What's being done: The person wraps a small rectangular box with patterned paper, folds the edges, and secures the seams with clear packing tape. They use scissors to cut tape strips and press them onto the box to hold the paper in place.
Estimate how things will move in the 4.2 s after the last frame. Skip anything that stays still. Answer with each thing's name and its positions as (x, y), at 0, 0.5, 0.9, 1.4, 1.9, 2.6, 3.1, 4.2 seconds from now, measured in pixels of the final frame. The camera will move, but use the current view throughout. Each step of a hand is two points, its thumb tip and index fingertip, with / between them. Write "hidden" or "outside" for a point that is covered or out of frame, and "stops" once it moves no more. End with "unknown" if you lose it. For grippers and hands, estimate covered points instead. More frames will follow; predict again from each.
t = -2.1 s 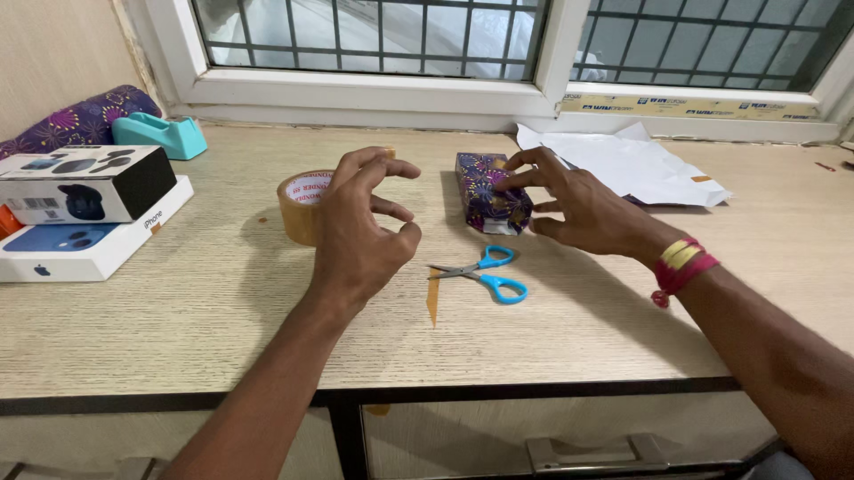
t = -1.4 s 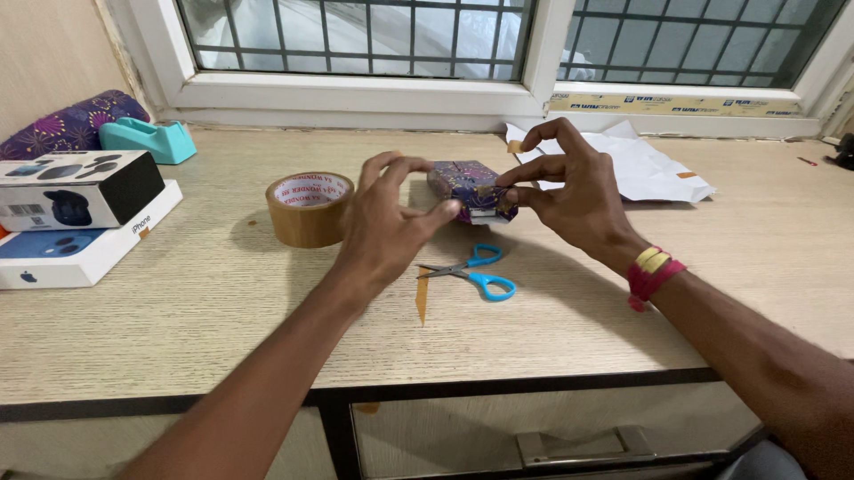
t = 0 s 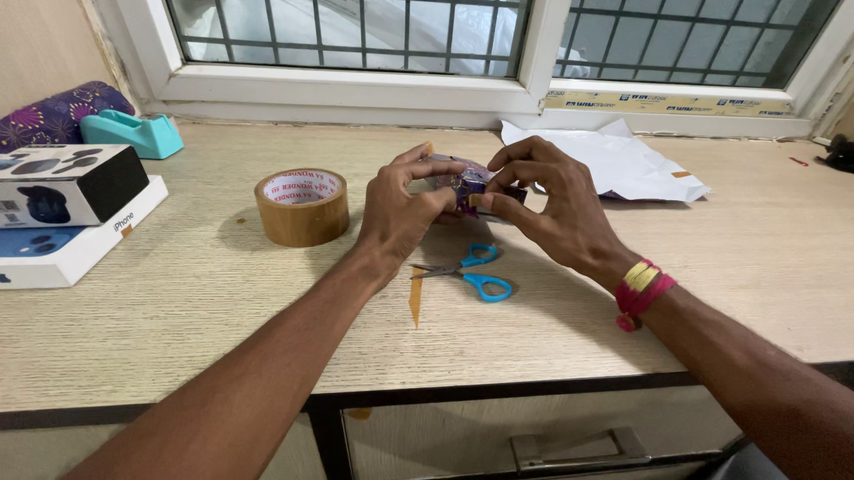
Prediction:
small piece of brown tape: (428, 148) (428, 149) (433, 149) (435, 154) (431, 157) (421, 153) (422, 143) (444, 135)
left hand: (453, 202)/(462, 173) (460, 212)/(462, 176) (474, 221)/(466, 177) (488, 212)/(458, 184) (467, 207)/(448, 190) (465, 192)/(438, 179) (461, 175)/(444, 173) (469, 189)/(468, 172)
right hand: (484, 204)/(495, 199) (483, 206)/(493, 200) (481, 207)/(493, 197) (487, 206)/(510, 155) (498, 204)/(479, 180) (515, 227)/(476, 174) (484, 204)/(480, 169) (495, 195)/(487, 169)

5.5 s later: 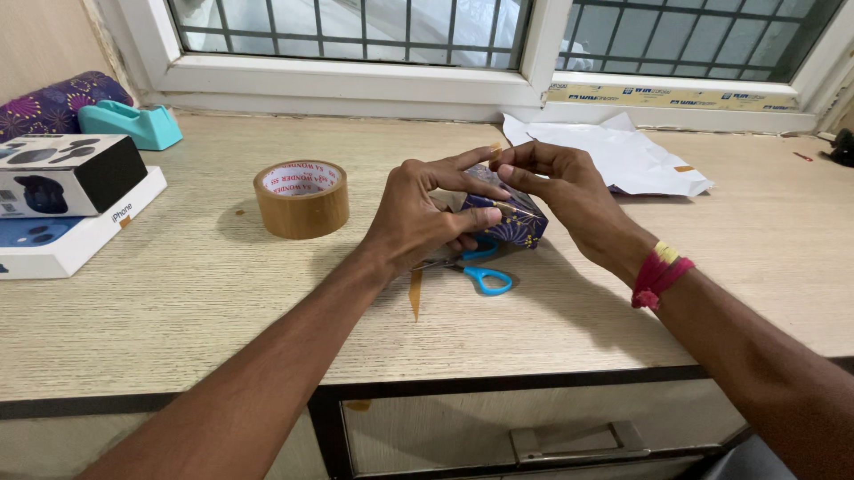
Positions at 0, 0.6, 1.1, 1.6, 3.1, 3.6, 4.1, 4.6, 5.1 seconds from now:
small box wrapped in purple patterned paper: (507, 212) (507, 214) (479, 183) (471, 180) (478, 185) (483, 186) (478, 181) (483, 185) (483, 175)
small piece of brown tape: (498, 149) (506, 161) (515, 149) (488, 173) (483, 171) (488, 172) (484, 166) (487, 170) (481, 164)
left hand: (494, 219)/(500, 195) (499, 225)/(507, 201) (469, 184)/(469, 165) (466, 179)/(463, 164) (472, 179)/(472, 163) (477, 182)/(477, 165) (470, 174)/(471, 162) (480, 181)/(477, 164) (467, 169)/(476, 154)
right hand: (506, 173)/(498, 170) (514, 167)/(504, 174) (529, 145)/(521, 162) (493, 185)/(503, 189) (492, 177)/(479, 164) (502, 173)/(487, 162) (503, 174)/(482, 158) (505, 164)/(493, 161) (507, 166)/(496, 153)

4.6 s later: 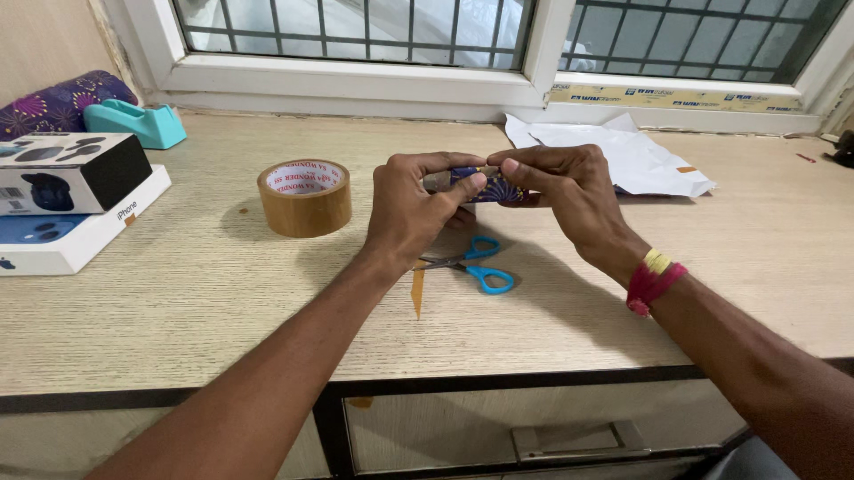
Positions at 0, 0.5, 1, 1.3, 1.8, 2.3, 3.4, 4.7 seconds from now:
roll of brown packing tape: (304, 197) (304, 197) (304, 197) (304, 197) (313, 197) (322, 197) (434, 195) (416, 195)
left hand: (483, 181)/(480, 164) (470, 169)/(480, 155) (442, 176)/(452, 167) (414, 171)/(422, 164) (362, 213)/(340, 159) (318, 220)/(319, 173) (443, 219)/(435, 155) (425, 185)/(422, 154)
right hand: (508, 165)/(496, 161) (510, 167)/(499, 154) (510, 189)/(497, 172) (510, 203)/(496, 185) (507, 207)/(494, 191) (502, 213)/(495, 191) (479, 198)/(470, 175) (487, 172)/(487, 172)

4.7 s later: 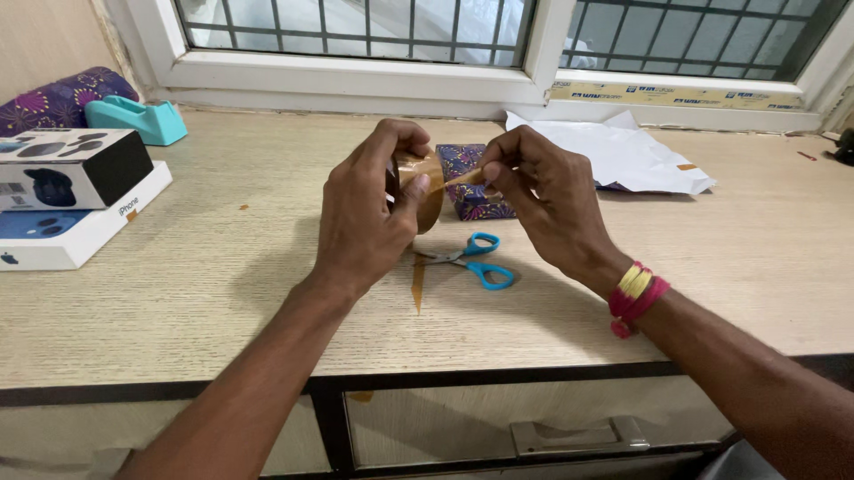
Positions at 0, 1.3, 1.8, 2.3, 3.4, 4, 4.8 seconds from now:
left hand: (425, 181)/(423, 149) (421, 206)/(405, 144) (427, 206)/(390, 136) (425, 207)/(386, 125) (424, 192)/(388, 120) (412, 214)/(397, 124) (435, 215)/(371, 140)
right hand: (488, 168)/(487, 167) (447, 164)/(453, 149) (433, 149)/(428, 124) (431, 168)/(430, 138) (442, 150)/(468, 103) (426, 189)/(422, 165) (422, 219)/(417, 126)

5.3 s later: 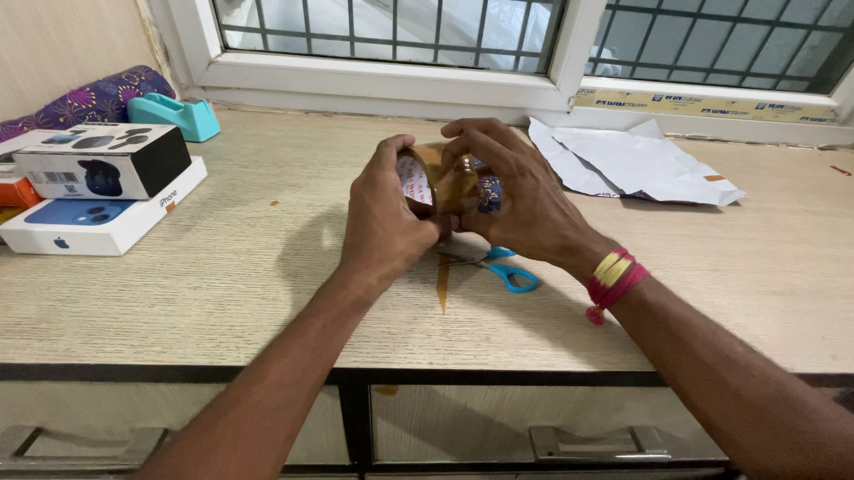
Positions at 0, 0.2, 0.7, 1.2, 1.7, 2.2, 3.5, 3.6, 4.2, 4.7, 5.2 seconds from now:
roll of brown packing tape: (438, 181) (438, 181) (436, 182) (435, 182) (437, 184) (439, 183) (446, 189) (446, 191) (432, 184) (433, 190) (425, 200)
left hand: (453, 225)/(411, 141) (457, 223)/(411, 142) (455, 224)/(411, 143) (454, 225)/(409, 142) (454, 224)/(411, 140) (457, 226)/(415, 142) (455, 229)/(416, 131) (455, 229)/(414, 131) (457, 212)/(417, 126) (442, 185)/(434, 159) (409, 138)/(403, 143)
right hand: (453, 227)/(448, 161) (450, 225)/(444, 153) (452, 225)/(445, 154) (449, 228)/(443, 155) (446, 227)/(450, 150) (473, 175)/(468, 129) (479, 164)/(487, 126) (479, 171)/(486, 132) (462, 192)/(471, 121) (464, 171)/(472, 115) (504, 282)/(489, 249)

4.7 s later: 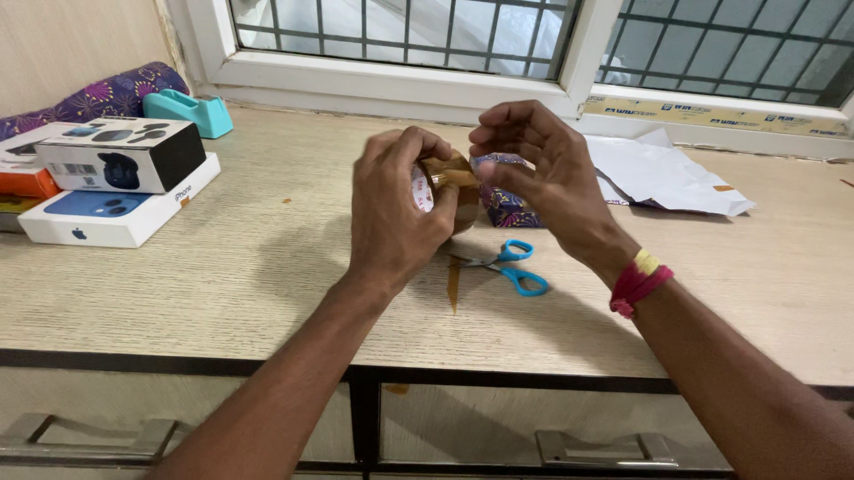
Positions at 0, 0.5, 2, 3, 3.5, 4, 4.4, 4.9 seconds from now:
roll of brown packing tape: (446, 193) (437, 203) (443, 217) (444, 220) (438, 207) (451, 205) (459, 195) (455, 192)
blue-handled scissors: (499, 267) (498, 264) (519, 240) (512, 188) (530, 211) (531, 245) stops
small piece of brown tape: hidden hidden hidden (457, 150) (418, 114) (412, 79) (453, 85) (420, 91)
left hand: (455, 189)/(448, 163) (424, 142)/(418, 146) (449, 155)/(435, 154) (440, 149)/(426, 151) (448, 188)/(407, 117) (482, 208)/(409, 99) (503, 239)/(450, 108) (487, 232)/(422, 107)
right hand: (477, 175)/(488, 120) (512, 287)/(499, 253) (552, 251)/(528, 232) (533, 197)/(514, 176) (534, 230)/(539, 196) (545, 231)/(533, 231) (486, 205)/(493, 161) (497, 209)/(509, 164)

